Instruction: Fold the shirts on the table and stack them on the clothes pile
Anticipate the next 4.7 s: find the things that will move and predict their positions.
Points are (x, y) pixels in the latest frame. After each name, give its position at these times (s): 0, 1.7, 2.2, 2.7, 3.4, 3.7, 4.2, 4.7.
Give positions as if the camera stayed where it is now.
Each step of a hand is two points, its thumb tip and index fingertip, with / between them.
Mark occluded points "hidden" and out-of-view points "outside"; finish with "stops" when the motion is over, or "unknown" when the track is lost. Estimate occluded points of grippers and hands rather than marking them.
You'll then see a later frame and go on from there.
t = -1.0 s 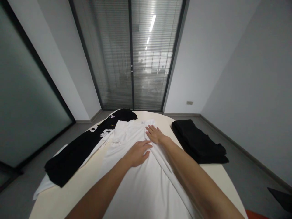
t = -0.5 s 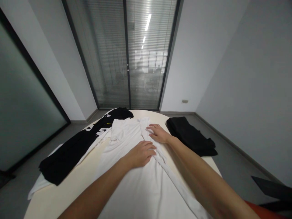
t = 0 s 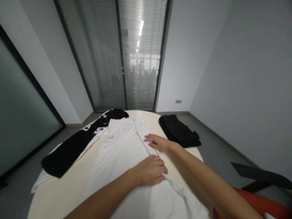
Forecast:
right hand: (149, 145)/(144, 141) (144, 140)/(142, 141) (149, 136)/(149, 138) (152, 143)/(151, 139) (145, 144)/(145, 143) (141, 146)/(139, 138) (142, 150)/(141, 142) (125, 142)/(127, 137)

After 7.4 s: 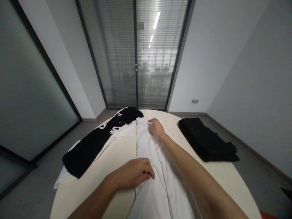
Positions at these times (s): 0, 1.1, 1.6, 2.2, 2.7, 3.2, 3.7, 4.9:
plain white T-shirt: (155, 161) (155, 168) (156, 160) (159, 152) (161, 154) (161, 156) (162, 158) (163, 158)
left hand: (149, 176)/(155, 181) (143, 175)/(142, 173) (145, 187)/(142, 183) (137, 177)/(142, 165) (142, 174)/(148, 169) (153, 190)/(146, 185) (158, 183)/(150, 187) outside
right hand: (150, 125)/(148, 122) (151, 140)/(153, 137) (145, 130)/(147, 126) (154, 121)/(155, 119) (161, 143)/(157, 136) (159, 148)/(155, 147) (162, 147)/(156, 145) (163, 149)/(159, 147)

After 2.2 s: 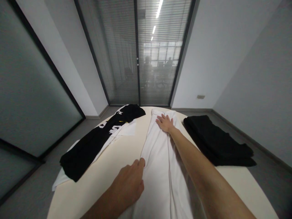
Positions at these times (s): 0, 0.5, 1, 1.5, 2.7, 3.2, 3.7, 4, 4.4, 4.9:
plain white T-shirt: (162, 153) (164, 157) (164, 158) (165, 161) (166, 161) (167, 163) stops
left hand: (137, 181)/(143, 168) (143, 180)/(150, 174) (155, 198)/(147, 191) (160, 191)/(152, 195) outside outside outside/(160, 216) outside outside outside
right hand: (156, 119)/(158, 117) (164, 143)/(159, 135) (162, 149)/(157, 148) (165, 148)/(159, 146) (166, 150)/(161, 148) (166, 157)/(162, 144) (170, 154)/(162, 145) (175, 160)/(167, 160) (173, 157)/(167, 159) (176, 214)/(174, 202)

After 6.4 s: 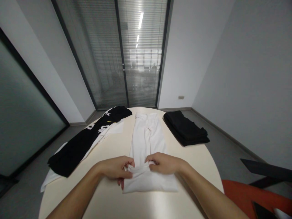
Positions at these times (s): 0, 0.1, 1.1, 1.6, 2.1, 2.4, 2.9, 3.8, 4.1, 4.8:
plain white T-shirt: (149, 153) (149, 156) (148, 171) (148, 159) (148, 156) (148, 161) (149, 169) (150, 162) stops
left hand: (134, 180)/(133, 172) (132, 187)/(131, 178) (130, 183)/(131, 180) (134, 143)/(134, 143) (131, 139)/(132, 137) (131, 146)/(134, 144) (134, 138)/(133, 137) (135, 134)/(135, 130) (134, 135)/(132, 129) (140, 137)/(138, 136)
right hand: (152, 168)/(147, 170) (153, 174)/(147, 176) (155, 173)/(148, 175) (149, 141)/(143, 136) (155, 136)/(152, 133) (155, 144)/(152, 141) (158, 138)/(155, 136) (157, 131)/(155, 126) (157, 132)/(155, 126) (144, 142)/(136, 131)

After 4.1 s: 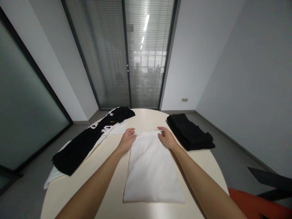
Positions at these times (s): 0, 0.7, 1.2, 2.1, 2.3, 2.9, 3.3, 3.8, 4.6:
plain white T-shirt: (151, 164) (151, 165) (152, 167) (150, 158) (149, 156) (150, 168) (145, 170) (145, 167) (152, 158)
left hand: (137, 136)/(135, 131) (142, 139)/(141, 137) (133, 133)/(129, 129) (138, 132)/(134, 129) (135, 133)/(133, 128) (129, 180)/(132, 168) (134, 160)/(135, 153) (138, 160)/(140, 150) (145, 172)/(148, 154)
right hand: (160, 134)/(157, 128) (147, 144)/(139, 132) (150, 131)/(148, 125) (159, 129)/(160, 125) (163, 132)/(161, 127) (179, 183)/(174, 172) (162, 197)/(153, 163) (155, 176)/(144, 163) (157, 150)/(165, 148)

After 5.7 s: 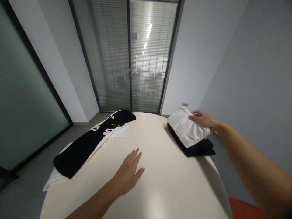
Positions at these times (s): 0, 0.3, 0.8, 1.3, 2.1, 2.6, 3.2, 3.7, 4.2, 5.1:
plain white T-shirt: (188, 127) (190, 131) stops
black T-shirt with white print: (90, 139) (90, 139) (89, 138) (90, 137) (134, 167) (133, 168) (136, 173) (133, 172) (133, 173) (134, 157)
left hand: (143, 169)/(142, 154) (141, 165)/(140, 151) (104, 141)/(102, 136) (96, 133)/(97, 131) (143, 166)/(145, 171) (126, 150)/(129, 147) (120, 144)/(117, 140) (101, 141)/(101, 143) (111, 144)/(103, 151) (116, 127)/(110, 121)
right hand: (188, 117)/(189, 116) (192, 122)/(193, 120) (181, 121)/(180, 120) (160, 141)/(158, 140) (151, 153)/(155, 160) (152, 153)/(152, 154) (156, 149)/(158, 147) (172, 136)/(174, 137) (164, 143)/(166, 141) (158, 125)/(155, 122)

